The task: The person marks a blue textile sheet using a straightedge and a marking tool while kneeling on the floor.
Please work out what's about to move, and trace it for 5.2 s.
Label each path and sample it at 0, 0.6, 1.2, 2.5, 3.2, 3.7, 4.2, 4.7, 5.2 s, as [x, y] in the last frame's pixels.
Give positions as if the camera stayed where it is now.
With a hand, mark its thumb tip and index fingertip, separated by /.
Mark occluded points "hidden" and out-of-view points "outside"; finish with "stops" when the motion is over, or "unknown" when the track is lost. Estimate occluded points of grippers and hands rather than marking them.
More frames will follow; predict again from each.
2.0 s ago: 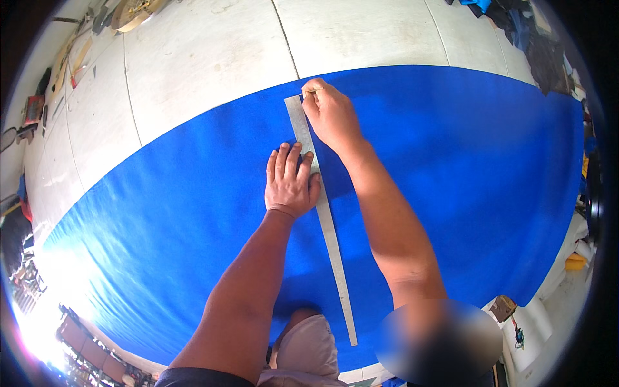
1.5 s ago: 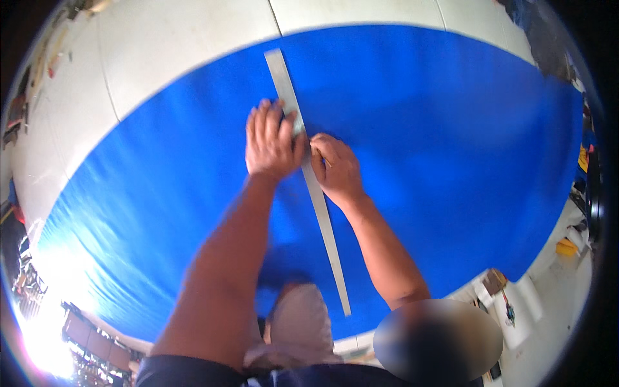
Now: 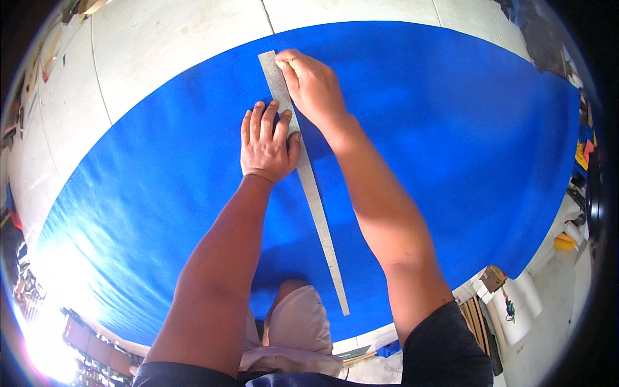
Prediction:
long steel ruler: [305, 168] [308, 180] [306, 191] [272, 214] [276, 196] [171, 210] [152, 197] [143, 200] [152, 197]
thin marking pencil: [283, 62] [321, 193] [346, 281] [333, 279] [352, 260] [248, 222] [209, 200] [185, 185] [201, 175]
left hand: [295, 135]/[287, 113] [295, 130]/[287, 110] [293, 124]/[289, 99] [177, 292]/[168, 286] [190, 298]/[185, 294] [152, 232]/[124, 227] [161, 223]/[134, 221] [160, 231]/[133, 227] [154, 245]/[132, 237]
right hand: [282, 65]/[281, 61] [324, 205]/[320, 198] [341, 280]/[337, 275] [324, 279]/[335, 274] [345, 263]/[354, 259] [245, 229]/[249, 220] [213, 212]/[210, 197] [189, 197]/[182, 179] [198, 181]/[197, 168]

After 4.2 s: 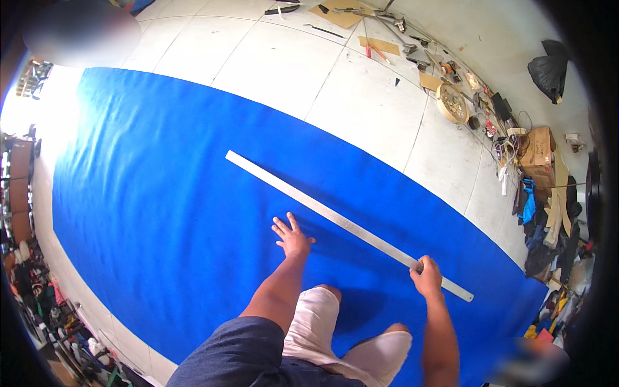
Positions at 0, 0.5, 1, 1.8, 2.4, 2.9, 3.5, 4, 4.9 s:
long steel ruler: [346, 224] [359, 224] [362, 229] [332, 193] [294, 169] [296, 157] [325, 165] [357, 198] [376, 185]
thin marking pencil: [420, 265] [426, 252] [411, 249] hidden hidden hidden hidden [406, 220] [437, 225]
left hand: [317, 240]/[289, 214] [308, 244]/[281, 215] [297, 249]/[268, 220] [210, 161]/[198, 154] [200, 155]/[183, 156] [204, 155]/[186, 155] [193, 151]/[178, 154] [182, 141]/[166, 143] [249, 136]/[238, 116]
right hand: [413, 272]/[422, 264] [422, 258]/[429, 249] [407, 251]/[411, 245] [399, 225]/[405, 218] [382, 216]/[387, 204] [387, 204]/[393, 190] [401, 196]/[405, 187] [400, 223]/[406, 215] [434, 220]/[444, 225]

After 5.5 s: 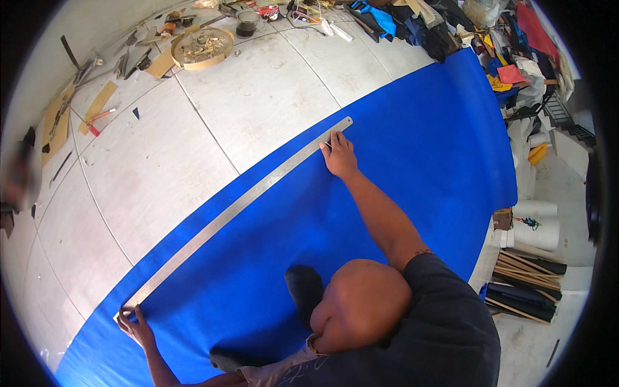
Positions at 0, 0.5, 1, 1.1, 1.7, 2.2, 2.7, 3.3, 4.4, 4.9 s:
long steel ruler: [242, 203] [239, 206] [236, 207] [238, 207] [207, 230] [201, 229] [207, 225] [216, 218] [218, 217] [204, 228]
thin marking pencil: [328, 145] [330, 145] [330, 146] [331, 146] [339, 137] [342, 135] [337, 139] [331, 142] [342, 137] [342, 138]
left hand: [136, 308]/[118, 308] [135, 308]/[118, 309] [135, 308]/[117, 309] [135, 308]/[118, 310] [138, 304]/[122, 309] [135, 299]/[119, 303] stops
right hand: [321, 144]/[334, 133] [322, 144]/[335, 132] [323, 145]/[335, 133] [324, 145]/[335, 133] [331, 137]/[340, 126] [332, 136]/[343, 125] [328, 137]/[338, 127] [327, 140]/[337, 129] [335, 136]/[344, 125] [330, 136]/[341, 125]

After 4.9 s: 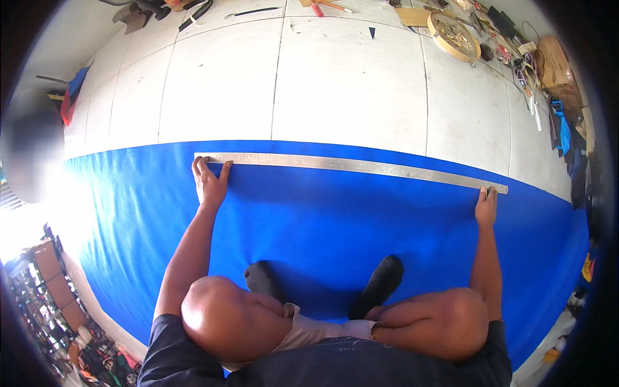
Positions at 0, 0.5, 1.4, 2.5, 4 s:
long steel ruler: [353, 165] [353, 165] [389, 171] [387, 169] [341, 160]
thin marking pencil: [486, 195] [484, 193] [480, 195] [482, 192] [482, 149]
left hand: [228, 164]/[205, 159] [226, 164]/[204, 160] [215, 163]/[198, 157] [215, 165]/[199, 160] [243, 159]/[212, 156]
right hand: [482, 187]/[492, 186] [481, 187]/[491, 186] [476, 188]/[488, 188] [476, 186]/[486, 185] [472, 151]/[474, 148]

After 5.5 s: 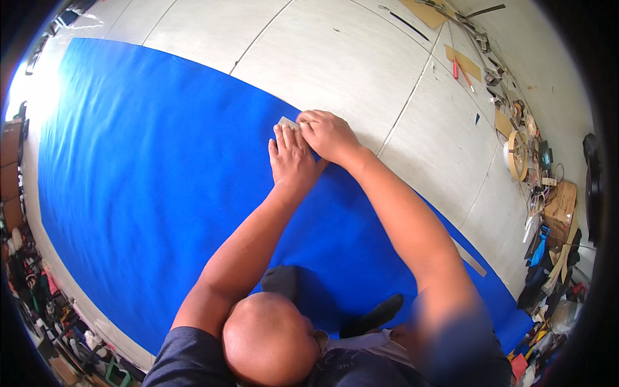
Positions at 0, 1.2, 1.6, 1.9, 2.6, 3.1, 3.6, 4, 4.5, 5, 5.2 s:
long steel ruler: [387, 189] [341, 161] [394, 201] [400, 209] [402, 222] [393, 214] [395, 213] [397, 214] [396, 211] stops
thin marking pencil: [301, 124] [352, 159] [440, 228] [459, 247] [487, 278] [481, 271] [471, 260] [477, 265] [472, 259] [448, 237] [457, 242]
left hand: [325, 155]/[293, 124] [323, 156]/[288, 127] [314, 153]/[279, 129] [302, 147]/[273, 125] [287, 140]/[262, 117] [280, 137]/[254, 113] [287, 140]/[259, 116] [287, 141]/[261, 117] [293, 141]/[264, 119] [300, 145]/[270, 123] [304, 146]/[272, 124]
right hand: [306, 124]/[303, 124] [355, 165]/[350, 159] [439, 227]/[435, 223] [460, 247]/[457, 244] [484, 272]/[483, 271] [482, 267]/[481, 267] [470, 257]/[468, 256] [475, 261]/[474, 260] [468, 253]/[465, 252] [447, 238]/[445, 234] [453, 242]/[452, 240]

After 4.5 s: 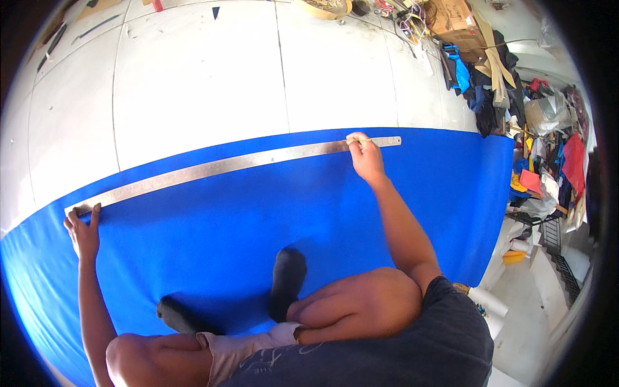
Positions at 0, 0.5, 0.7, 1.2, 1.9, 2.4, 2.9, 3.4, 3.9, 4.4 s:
long steel ruler: [237, 163] [229, 163] [222, 164] [124, 190] [175, 176] [212, 182] [231, 188] [147, 207] [130, 203] [89, 212]
thin marking pencil: [359, 140] [286, 148] [306, 143] [123, 182] [238, 152] [320, 152] [300, 173] [252, 179] [231, 181] [153, 194]
left hand: [95, 208]/[73, 211] [98, 207]/[76, 211] [98, 206]/[76, 212] [106, 201]/[80, 209] [107, 200]/[79, 206] [113, 240]/[86, 235] [94, 242]/[77, 238] [94, 290]/[84, 293] [125, 312]/[114, 319] [133, 311]/[119, 318]
right hand: [346, 138]/[344, 139] [284, 151]/[282, 148] [300, 147]/[300, 146] [123, 187]/[124, 185] [233, 154]/[235, 155] [315, 165]/[309, 144] [294, 189]/[289, 172] [252, 199]/[241, 180] [235, 209]/[226, 179] [153, 224]/[155, 191]

